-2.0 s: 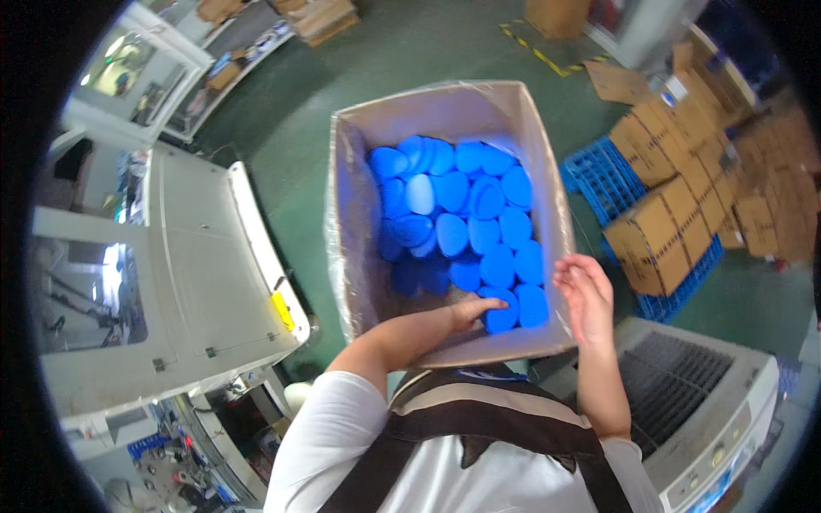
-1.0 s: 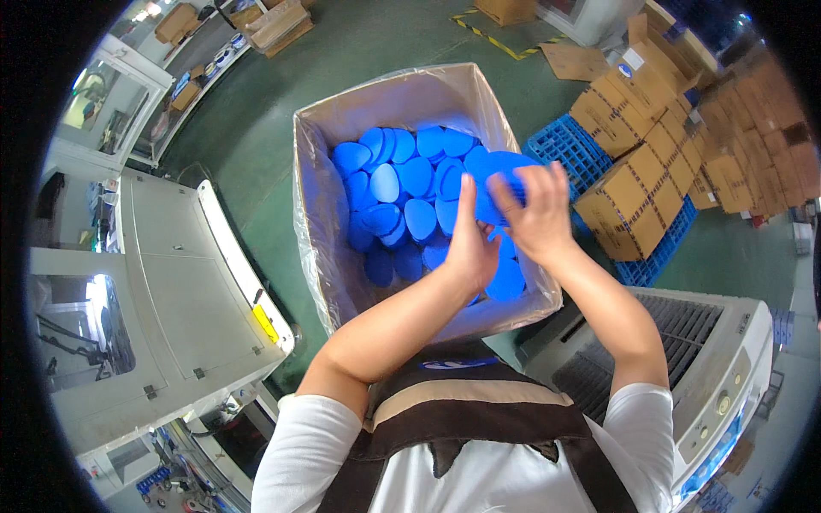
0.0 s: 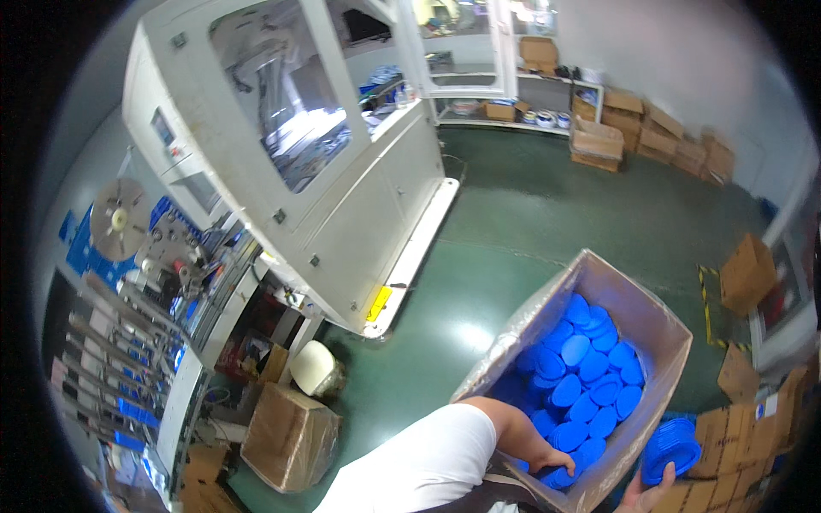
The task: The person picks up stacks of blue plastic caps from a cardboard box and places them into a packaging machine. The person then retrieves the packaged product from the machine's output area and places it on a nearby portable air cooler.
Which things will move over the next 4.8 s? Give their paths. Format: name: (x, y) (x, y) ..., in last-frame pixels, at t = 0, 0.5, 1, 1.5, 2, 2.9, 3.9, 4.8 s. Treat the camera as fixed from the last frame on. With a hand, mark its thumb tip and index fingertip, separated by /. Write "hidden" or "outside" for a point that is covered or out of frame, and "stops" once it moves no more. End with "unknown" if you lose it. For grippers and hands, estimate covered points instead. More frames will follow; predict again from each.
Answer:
stack of blue plastic caps: (671, 450) (406, 354) (174, 400) (81, 388) (72, 372) (113, 401) stops
stack of blue plastic caps: (558, 472) (330, 425) (194, 485) (174, 497) outside (161, 487) (155, 431) (154, 427)
white and blue wet wipes pack: (154, 475) (154, 475) (154, 475) (154, 475) (154, 475) (153, 466) (167, 418) (162, 413)
left hand: (570, 478)/(557, 477) (318, 432)/(348, 414) (193, 491)/(201, 480) (175, 503)/(183, 500) outside (159, 496)/(168, 482) (149, 438)/(161, 425) (147, 437)/(158, 425)
right hand: (673, 462)/(673, 449) (397, 388)/(435, 295) (186, 411)/(166, 375) (96, 396)/(70, 371) (82, 369)/(62, 369) (169, 476)/(157, 461) (175, 420)/(174, 414) (171, 427)/(167, 423)

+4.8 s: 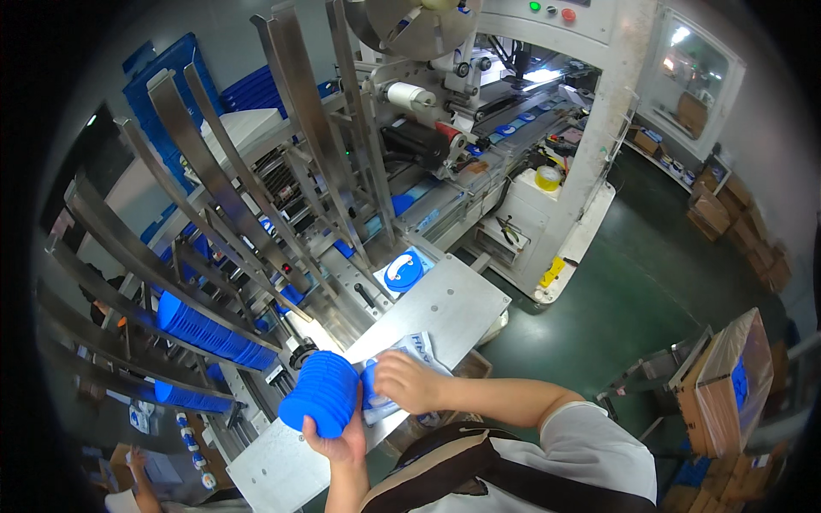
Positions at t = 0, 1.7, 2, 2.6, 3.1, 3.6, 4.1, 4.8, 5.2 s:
stack of blue plastic caps: (321, 394) (256, 462) hidden (140, 383) (143, 383) (143, 383) (143, 383) hidden hidden
white and blue wet wipes pack: (395, 374) (321, 420) (321, 420) (321, 420) (321, 420) (362, 398) (436, 323) hidden hidden
left hand: (302, 418)/(311, 380) (243, 469)/(264, 446) (284, 472)/(259, 462) (295, 476)/(281, 470) (291, 480)/(278, 475) (370, 424)/(341, 392) (425, 357)/(380, 320) (676, 351)/(686, 344) (719, 386)/(720, 390)
right hand: (381, 395)/(375, 388) (277, 469)/(261, 496) unknown

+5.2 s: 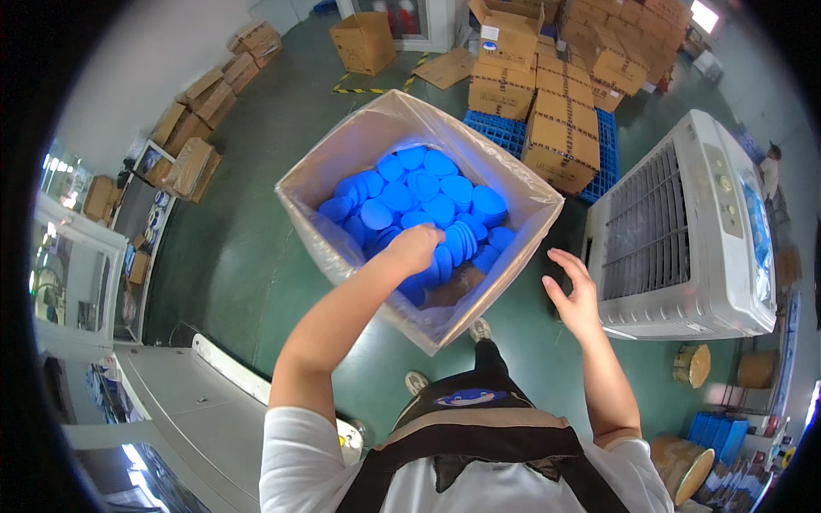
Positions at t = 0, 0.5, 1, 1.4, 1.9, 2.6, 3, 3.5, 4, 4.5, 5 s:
stack of blue plastic caps: (449, 250) (443, 270) (439, 272) (453, 230) (471, 197) (518, 193) (475, 220) (477, 247) (497, 227) (472, 221) (479, 226)
left hand: (428, 256)/(432, 247) (422, 311)/(419, 306) (438, 298)/(437, 292) (444, 213)/(454, 224) (446, 201)/(470, 212) (424, 279)/(426, 287) (463, 250)/(462, 251) (493, 254)/(444, 238) (517, 240)/(481, 206) (485, 236)/(438, 221) (481, 226)/(449, 209)
right hand: (546, 280)/(550, 255) (453, 258)/(466, 233) (431, 277)/(453, 259) (450, 214)/(452, 211) (485, 203)/(476, 169) (518, 207)/(521, 181) (482, 238)/(474, 193) (481, 233)/(469, 211) (507, 203)/(496, 195) (493, 221)/(475, 186) (490, 203)/(483, 195)

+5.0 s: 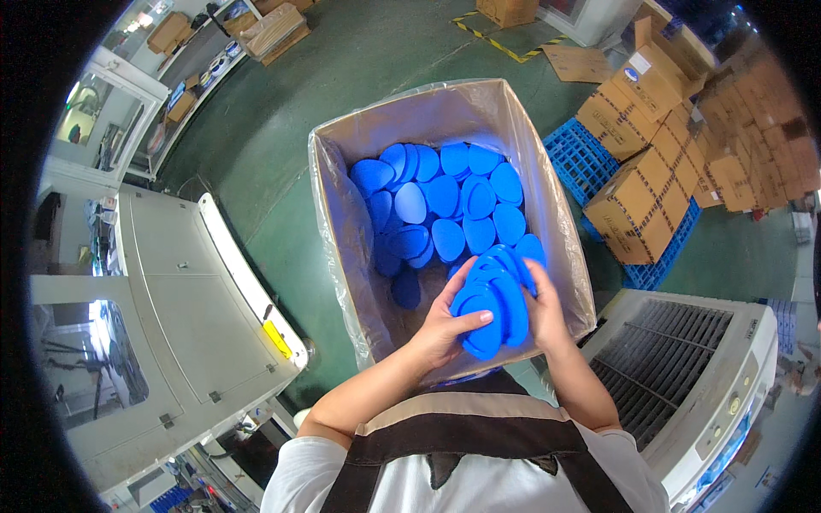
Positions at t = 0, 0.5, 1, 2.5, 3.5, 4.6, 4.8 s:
stack of blue plastic caps: (494, 303) (518, 306) (589, 307) (592, 326) (449, 287) outside outside
small stack of blue plastic caps: hidden hidden (464, 278) (472, 306) (351, 369) outside outside
left hand: (492, 317)/(477, 261) (530, 320)/(500, 262) (462, 276)/(452, 281) (478, 312)/(472, 292) (355, 394)/(332, 340) outside outside
right hand: (523, 276)/(523, 258) (557, 310)/(544, 260) (611, 321)/(584, 285) (603, 346)/(586, 312) (475, 308)/(442, 269) outside outside

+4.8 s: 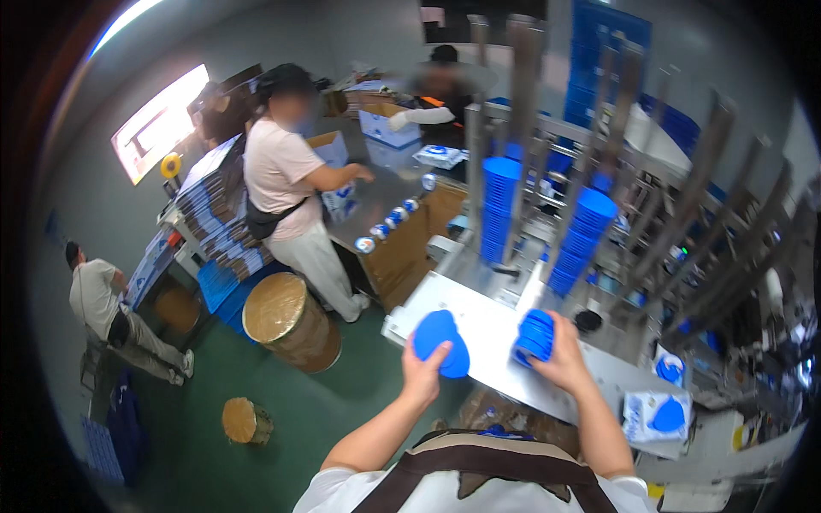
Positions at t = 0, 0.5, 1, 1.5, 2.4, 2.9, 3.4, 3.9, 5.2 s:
stack of blue plastic caps: (535, 337) (644, 137) (678, 75) (620, 180) (614, 189) (614, 189) (614, 189) hidden hidden
small stack of blue plastic caps: (441, 344) (466, 319) (471, 323) (462, 327) (492, 342) (489, 339) (522, 177) (508, 169) hidden
left hand: (450, 344)/(428, 324) (467, 319)/(450, 298) (471, 325)/(454, 301) (468, 328)/(452, 305) (481, 343)/(489, 306) (478, 346)/(479, 307) (467, 326)/(469, 300) (468, 337)/(476, 324) outside
right hand: (533, 361)/(551, 316) (624, 167)/(657, 118) (693, 92)/(676, 44) (635, 188)/(635, 146) (490, 351)/(503, 316) (488, 347)/(501, 311) (520, 188)/(511, 147) (522, 111)/(520, 89) unknown

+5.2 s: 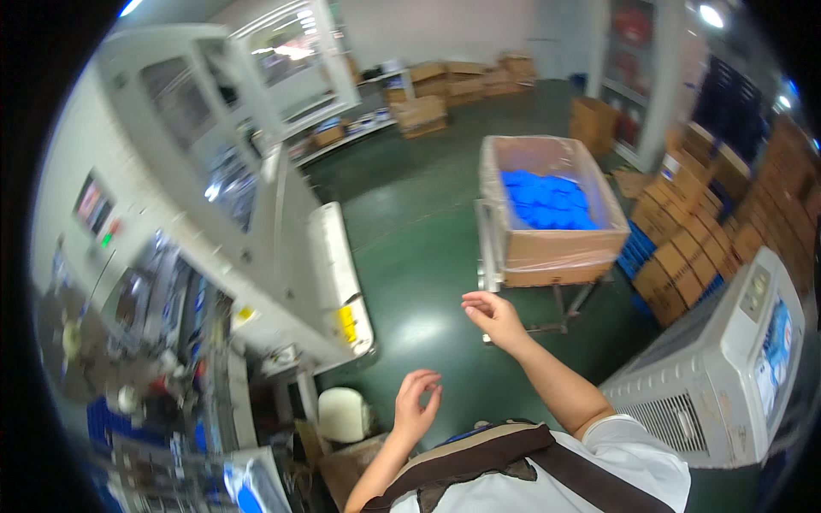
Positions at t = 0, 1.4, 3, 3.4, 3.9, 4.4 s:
stack of blue plastic caps: hidden (562, 268) (643, 293) (640, 294) (639, 299) (608, 220)
stack of blue plastic caps: hidden (559, 291) (558, 293) (576, 299) (582, 296) (546, 216)
left hand: (436, 391)/(435, 381) (565, 261)/(563, 269) (558, 292)/(554, 281) (580, 296)/(575, 293) (586, 288)/(585, 294) (544, 210)/(550, 208)
right hand: (466, 313)/(463, 301) (620, 291)/(620, 287) (634, 290)/(651, 298) (631, 290)/(648, 298) (633, 296)/(647, 303) (613, 225)/(611, 220)

